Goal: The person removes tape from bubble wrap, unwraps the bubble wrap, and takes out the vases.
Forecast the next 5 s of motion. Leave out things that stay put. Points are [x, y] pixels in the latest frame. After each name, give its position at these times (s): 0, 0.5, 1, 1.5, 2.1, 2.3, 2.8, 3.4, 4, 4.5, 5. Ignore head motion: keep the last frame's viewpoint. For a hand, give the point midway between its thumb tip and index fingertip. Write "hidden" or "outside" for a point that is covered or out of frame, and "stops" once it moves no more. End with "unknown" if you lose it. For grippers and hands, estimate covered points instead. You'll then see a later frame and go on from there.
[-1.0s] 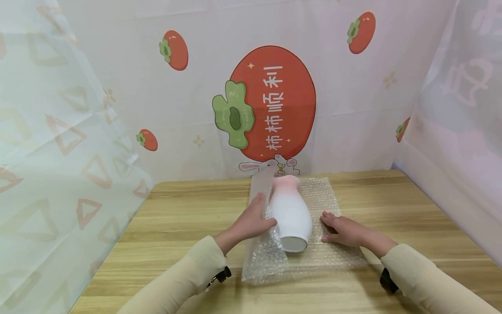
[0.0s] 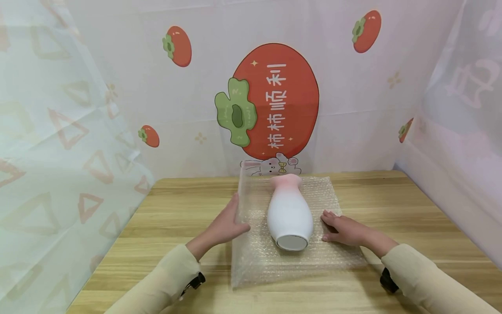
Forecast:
left hand: [239, 208] [232, 209] [223, 214] [212, 226] [210, 232] [210, 231] [208, 231] [217, 233] unknown

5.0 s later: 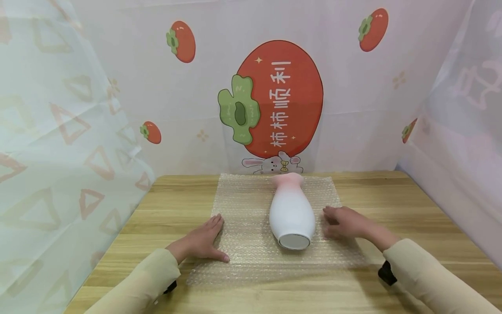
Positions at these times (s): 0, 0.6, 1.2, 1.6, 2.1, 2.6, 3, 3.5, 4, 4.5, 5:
right hand: [320, 220] [304, 195] [294, 192] [290, 189] [287, 187] [286, 185] [287, 185] [286, 184] [287, 184] [290, 182] [293, 182]

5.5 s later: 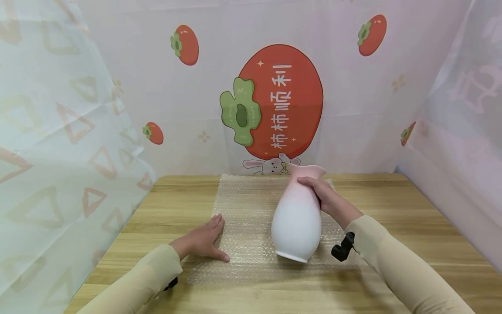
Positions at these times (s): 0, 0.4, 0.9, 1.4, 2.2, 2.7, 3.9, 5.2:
pink and white vase: [297, 217] [302, 215] [313, 206] [321, 199] [335, 186] [351, 179] [410, 174] [447, 193]
right hand: [296, 180] [301, 178] [315, 170] [323, 165] [338, 156] [352, 154] [419, 148] [463, 166]

